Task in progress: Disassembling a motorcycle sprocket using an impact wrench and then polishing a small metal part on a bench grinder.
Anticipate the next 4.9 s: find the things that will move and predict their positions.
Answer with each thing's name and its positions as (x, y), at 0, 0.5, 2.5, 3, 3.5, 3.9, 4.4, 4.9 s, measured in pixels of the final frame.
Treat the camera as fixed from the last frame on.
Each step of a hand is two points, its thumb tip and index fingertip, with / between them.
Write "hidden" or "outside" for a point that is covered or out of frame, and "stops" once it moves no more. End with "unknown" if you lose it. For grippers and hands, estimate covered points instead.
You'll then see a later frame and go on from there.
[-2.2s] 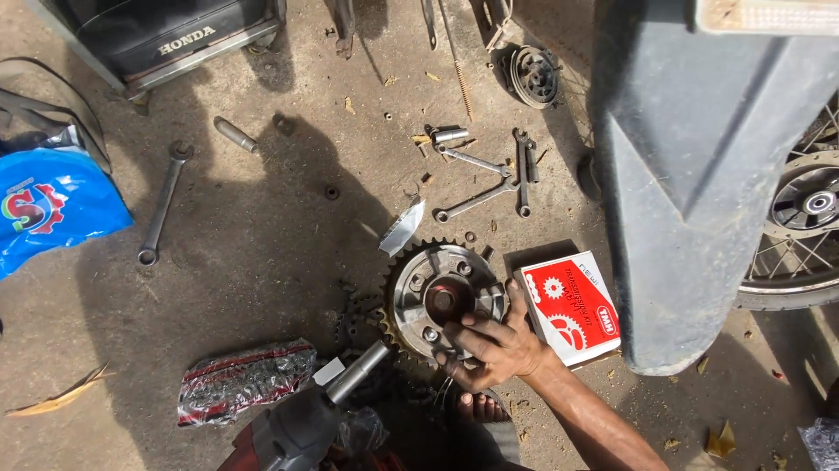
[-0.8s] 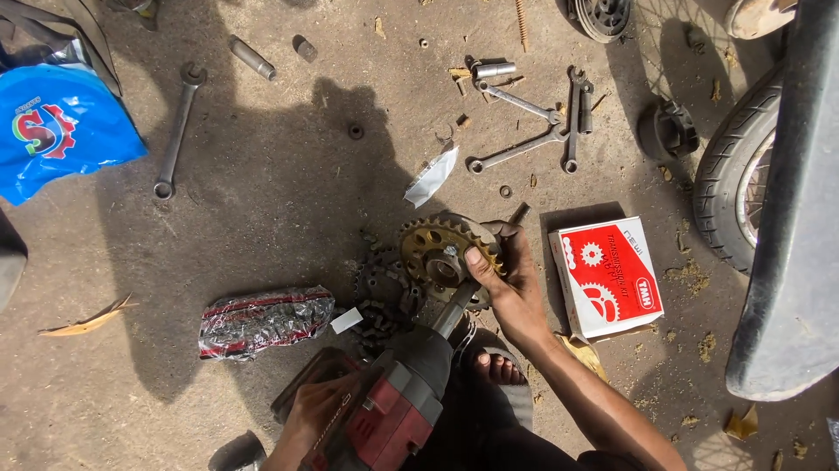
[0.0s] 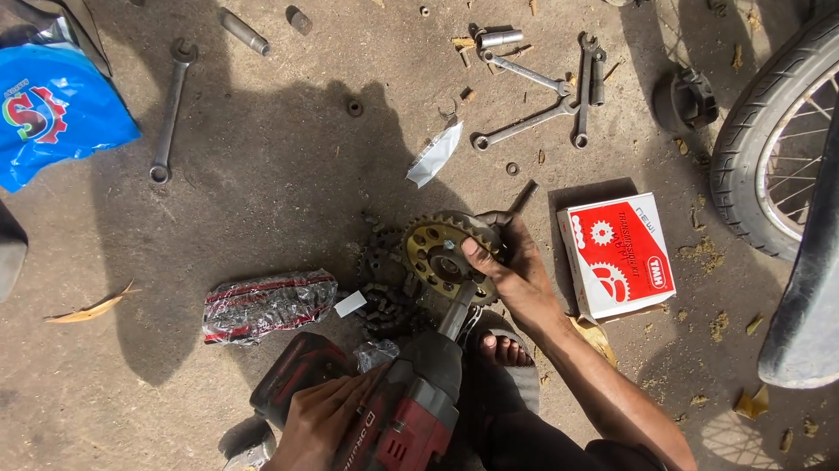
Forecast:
red and black cordless impact wrench: (404, 412) (419, 418) hidden hidden hidden (305, 338) (299, 333) (320, 323)
gold sprocket with metal hub: (450, 256) (447, 265) (467, 253) (457, 248) (455, 244) (414, 303) (407, 293) (402, 270)
long steel socket: (458, 310) (463, 310) hidden hidden hidden (362, 318) (350, 311) (353, 293)
left hand: (369, 406)/(374, 380) (380, 404)/(393, 373) unknown
right hand: (466, 250)/(477, 229) (450, 249)/(461, 233) (503, 257)/(510, 225) (498, 249)/(501, 219) (477, 250)/(495, 209) (432, 375)/(469, 267) (400, 349)/(463, 306) (401, 299)/(404, 259)

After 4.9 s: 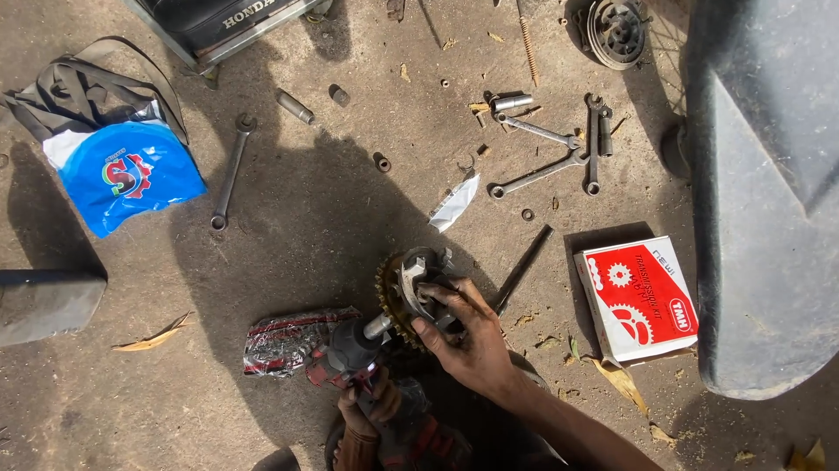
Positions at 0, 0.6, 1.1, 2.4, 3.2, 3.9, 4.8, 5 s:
red and black cordless impact wrench: (346, 353) (349, 338) (345, 341) (339, 355) (238, 284) (224, 286) stops
gold sprocket with metal hub: (417, 298) (449, 289) (454, 291) (475, 275) (455, 314) (441, 256) (444, 267) (440, 279)
long steel socket: (378, 326) (413, 302) (415, 305) (418, 304) (218, 174) (329, 234) stops
metal-handled claw hammer: outside outside outside outside outside outside (332, 421) (344, 409)
left hand: (355, 390)/(377, 384) (372, 378)/(394, 362) (378, 383)/(393, 362) (383, 394)/(397, 376) (304, 329)/(294, 313) (273, 329)/(232, 309) unknown
right hand: (416, 324)/(419, 289) (468, 290)/(464, 286) (474, 294)/(470, 285) (486, 294)/(498, 277) (494, 284)/(473, 285) (431, 306)/(440, 263) (449, 269)/(502, 236) (445, 283)/(496, 243)

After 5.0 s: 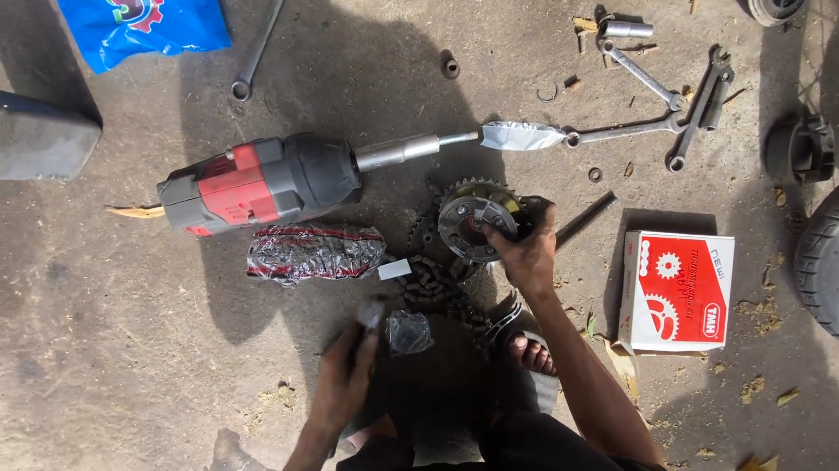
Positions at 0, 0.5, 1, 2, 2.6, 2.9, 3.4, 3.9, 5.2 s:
red and black cordless impact wrench: (258, 183) (258, 183) (258, 183) (258, 183) (258, 183) (258, 183) (258, 183) (275, 199) (354, 326)
gold sprocket with metal hub: (477, 224) (473, 231) (474, 231) (493, 218) (488, 214) (488, 212) (489, 211) (506, 208) (578, 237)
long steel socket: (397, 152) (397, 152) (397, 152) (397, 152) (397, 152) (397, 152) (397, 152) (416, 164) (508, 268)
metal-handled claw hammer: (359, 343) (421, 282) (434, 280) (364, 312) (272, 371) (277, 363) stops
left hand: (371, 345)/(367, 340) (424, 297)/(415, 259) (436, 302)/(426, 262) (369, 307)/(365, 281) (283, 373)/(264, 351) (334, 332)/(315, 306) (406, 278)/(395, 249) (288, 254)/(300, 233) unknown
right hand: (482, 230)/(550, 199) (480, 241)/(527, 226) (475, 237)/(525, 224) (500, 221)/(526, 204) (476, 227)/(467, 217) (476, 229)/(472, 216) (457, 249)/(468, 226) (492, 227)/(503, 216) (647, 255)/(631, 264)

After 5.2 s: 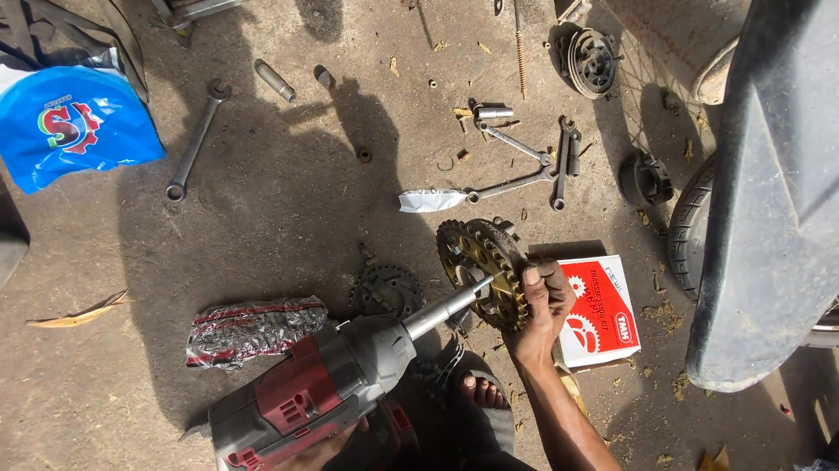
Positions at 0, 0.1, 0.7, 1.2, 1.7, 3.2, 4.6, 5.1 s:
red and black cordless impact wrench: (301, 379) (310, 390) (320, 379) (320, 377) (320, 374) (365, 348) (343, 344) (347, 341)
gold sprocket with metal hub: (488, 272) (486, 273) (474, 280) (473, 279) (462, 282) (424, 307) (474, 265) (491, 255)
long steel socket: (428, 302) (437, 310) (441, 304) (440, 303) (437, 300) (449, 299) (443, 303) (441, 302)
right hand: (540, 276)/(533, 287) (537, 284)/(529, 284) (512, 288)/(508, 285) (509, 281)/(502, 281) (498, 287)/(516, 275) (462, 291)/(450, 290) (491, 270)/(552, 270) (506, 275)/(563, 256)

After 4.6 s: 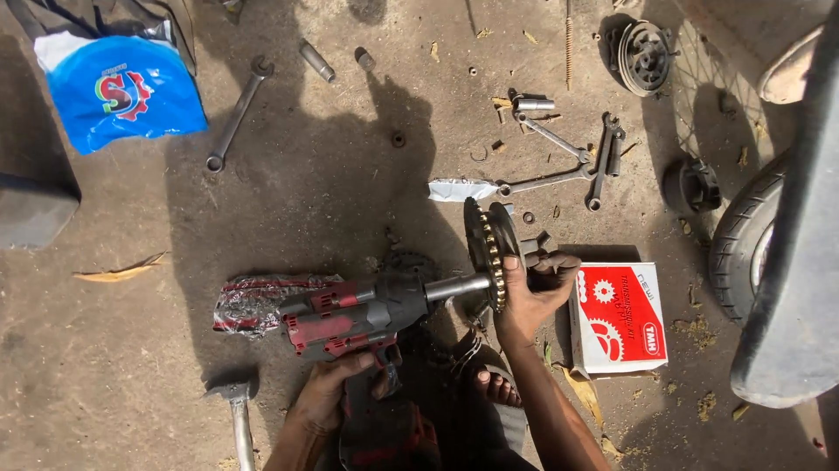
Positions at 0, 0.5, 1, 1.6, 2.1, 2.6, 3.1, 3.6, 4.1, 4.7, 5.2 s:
red and black cordless impact wrench: (354, 318) (374, 317) (373, 320) (382, 304) (344, 294) (298, 310) outside outside (56, 426) stops
gold sprocket with metal hub: (493, 254) (512, 244) (515, 251) (508, 226) (457, 222) (433, 232) (458, 261) (392, 284) (406, 289) (450, 245) (462, 222)
long steel socket: (456, 287) (468, 286) (468, 288) (463, 276) (429, 260) (401, 268) (468, 239) (377, 307) (376, 318) (284, 293) (170, 245)
left hand: (370, 356)/(390, 340) (374, 354)/(402, 346) (376, 352)/(398, 341) (352, 334)/(391, 353) (318, 334)/(354, 347) (273, 356)/(314, 340) outside unknown
right hand: (510, 260)/(575, 267) (525, 265)/(588, 251) (531, 265)/(595, 263) (517, 253)/(588, 233) (466, 241)/(521, 241) (435, 219)/(487, 197) (453, 242)/(447, 235) (400, 244)/(429, 249) (400, 261)/(430, 263) (500, 211)/(498, 224) (494, 229)/(501, 220)

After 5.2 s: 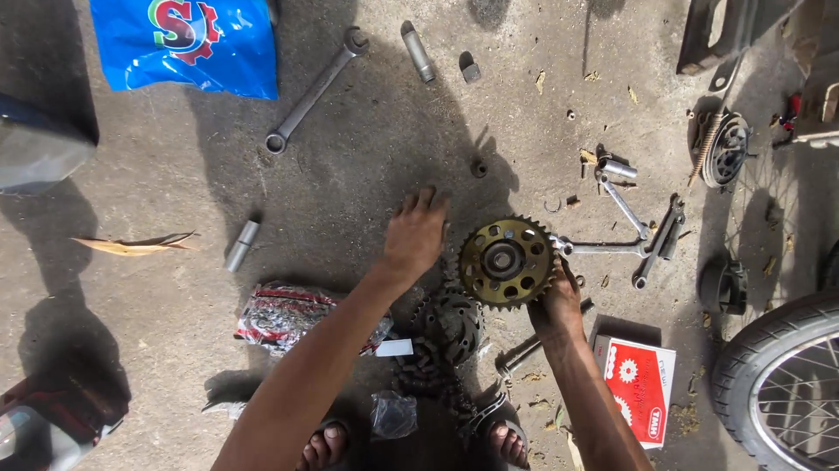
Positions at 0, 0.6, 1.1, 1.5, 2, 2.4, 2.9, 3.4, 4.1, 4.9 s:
gold sprocket with metal hub: (505, 262) (506, 269) (527, 257) (494, 323) (490, 334) (472, 353) (467, 343) (527, 271) (611, 178) (547, 191)
small flanged metal bushing: (480, 167) (444, 213) (437, 320) hidden hidden hidden hidden hidden hidden hidden
short dark metal spacer: (469, 69) (469, 69) (469, 69) (469, 69) (469, 69) (469, 69) (469, 69) (469, 69) (442, 133) (525, 192)
left hand: (445, 224)/(448, 197) (459, 221)/(461, 211) (460, 320)/(460, 299) (495, 356)/(511, 338) (478, 367)/(500, 343) (487, 378)/(435, 296) (477, 369)/(432, 310) (536, 324)/(565, 306) (445, 165)/(444, 134) (520, 206)/(528, 180)
right hand: (539, 281)/(546, 271) (490, 326)/(534, 268) (520, 270)/(541, 246) (542, 340)/(520, 319) (533, 363)/(530, 339) (520, 373)/(510, 336) (513, 410)/(552, 350) (646, 289)/(539, 264) (619, 152)/(567, 167) (600, 165)/(567, 193)

